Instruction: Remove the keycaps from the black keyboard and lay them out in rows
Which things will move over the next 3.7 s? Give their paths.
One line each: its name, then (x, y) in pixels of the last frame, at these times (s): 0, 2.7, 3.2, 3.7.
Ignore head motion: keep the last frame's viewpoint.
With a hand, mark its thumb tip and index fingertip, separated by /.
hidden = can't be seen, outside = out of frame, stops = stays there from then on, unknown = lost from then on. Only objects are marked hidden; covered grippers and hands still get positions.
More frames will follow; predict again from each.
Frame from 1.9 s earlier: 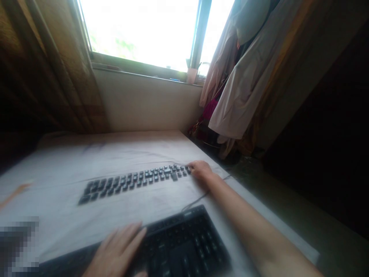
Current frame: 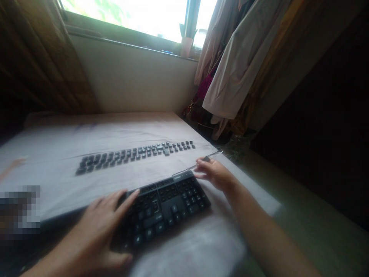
wire keycap puller: (206, 160) (202, 171) (199, 175) (200, 175)
right hand: (195, 161)/(198, 161) (196, 175)/(194, 177) (195, 177)/(194, 183) (197, 175)/(196, 181)

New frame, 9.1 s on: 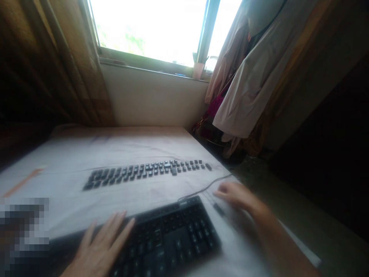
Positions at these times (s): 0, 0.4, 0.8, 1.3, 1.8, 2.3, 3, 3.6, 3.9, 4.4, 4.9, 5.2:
wire keycap puller: (219, 209) (220, 206) (214, 187) (182, 195) (145, 207) (45, 263) outside outside outside outside (71, 241) (76, 240)
right hand: (214, 192)/(220, 197) (222, 208)/(222, 211) (204, 195)/(202, 190) (168, 196)/(172, 197) (120, 224)/(129, 212) outside outside outside outside outside (30, 270)/(37, 271) (42, 258)/(38, 261)

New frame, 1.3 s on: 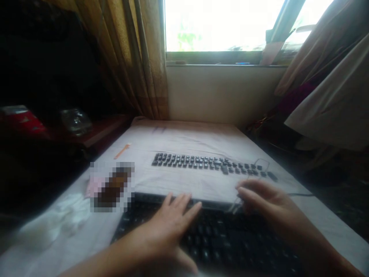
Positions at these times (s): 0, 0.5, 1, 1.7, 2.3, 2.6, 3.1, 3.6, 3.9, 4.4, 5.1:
wire keycap puller: (247, 192) (206, 190) (143, 200) (139, 216) (140, 218) (144, 216) (145, 213) (154, 194) (158, 194) (155, 200) (152, 199)
wide black keycap: hidden hidden (125, 219) (125, 219) (125, 219) (125, 219) (125, 219) (135, 210) (136, 204) (138, 199) (137, 195)
left hand: (194, 276)/(199, 204) (139, 187)/(142, 185) (119, 176)/(135, 181) (112, 175)/(131, 181) (114, 177)/(135, 184) (136, 192)/(141, 189) (134, 192)/(143, 189) (133, 194)/(141, 190) (138, 216)/(145, 198) (143, 207)/(142, 196) (139, 199)/(140, 192)
right hand: (236, 187)/(236, 190) (191, 195)/(193, 189) (127, 212)/(130, 207) (130, 218)/(129, 214) (134, 219)/(131, 216) (134, 220)/(132, 216) (132, 216)/(133, 211) (138, 200)/(142, 202) (145, 196)/(144, 197) (140, 200)/(139, 203) (139, 202)/(140, 207)

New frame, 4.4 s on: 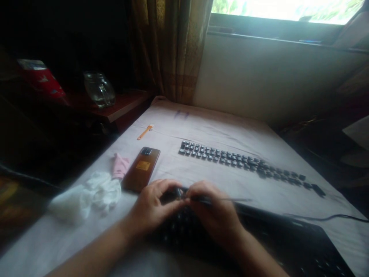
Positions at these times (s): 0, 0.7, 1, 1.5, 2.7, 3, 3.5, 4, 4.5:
wire keycap puller: (202, 199) (192, 195) (195, 194) (200, 194) (192, 160) (188, 157) (188, 158) (202, 152) (229, 172)
wide black keycap: (179, 193) (177, 188) (178, 192) (185, 190) (184, 161) (180, 159) stops
left hand: (183, 202)/(180, 189) (179, 193)/(182, 185) (182, 195)/(185, 186) (182, 195)/(187, 182) (167, 179)/(168, 182) (168, 180)/(169, 184) (168, 180)/(170, 186) (169, 181)/(170, 186) (168, 180)/(170, 181)
right hand: (189, 198)/(189, 202) (183, 198)/(181, 203) (184, 200)/(179, 206) (190, 196)/(179, 193) (188, 165)/(186, 161) (184, 162)/(183, 158) (184, 162)/(183, 158) (194, 150)/(193, 157) (227, 161)/(213, 180)

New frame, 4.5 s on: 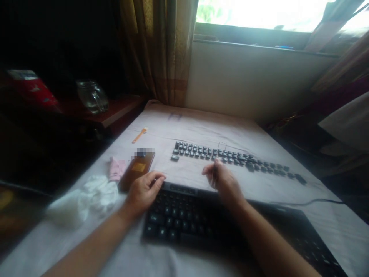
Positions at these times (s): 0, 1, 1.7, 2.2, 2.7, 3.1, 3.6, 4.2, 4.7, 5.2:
wire keycap puller: (217, 166) (179, 191) (174, 202) (190, 182) (192, 188) (190, 190) (188, 195) (182, 197) (191, 157) (188, 157)
small black keycap: hidden hidden hidden (176, 198) (176, 195) (173, 192) (177, 191) (176, 190) (184, 158) (182, 159)
left hand: (162, 178)/(165, 179) (159, 181)/(162, 180) (161, 184)/(164, 183) (161, 183)/(164, 183) (177, 201)/(179, 194) (175, 196)/(176, 192) (174, 194)/(176, 191) (175, 191)/(182, 187) (160, 176)/(165, 174) (160, 177)/(165, 176)
right hand: (214, 156)/(204, 175) (172, 198)/(169, 201) (168, 204)/(166, 207) (180, 186)/(182, 187) (184, 190)/(183, 190) (182, 190)/(179, 188) (183, 194)/(177, 193) (176, 192)/(173, 189) (185, 161)/(184, 157) (183, 161)/(182, 157)

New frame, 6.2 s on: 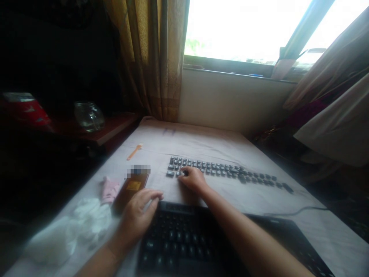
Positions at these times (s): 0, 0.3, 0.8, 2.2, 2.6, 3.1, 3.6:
wire keycap puller: (185, 172) (200, 166) (234, 183) (181, 214) (177, 225) (181, 224) (193, 209)
right hand: (180, 178)/(178, 171) (187, 162)/(186, 170) (233, 164)/(224, 184) (175, 222)/(172, 222) (171, 230)/(168, 236) (174, 225)/(171, 229) (186, 211)/(184, 213)

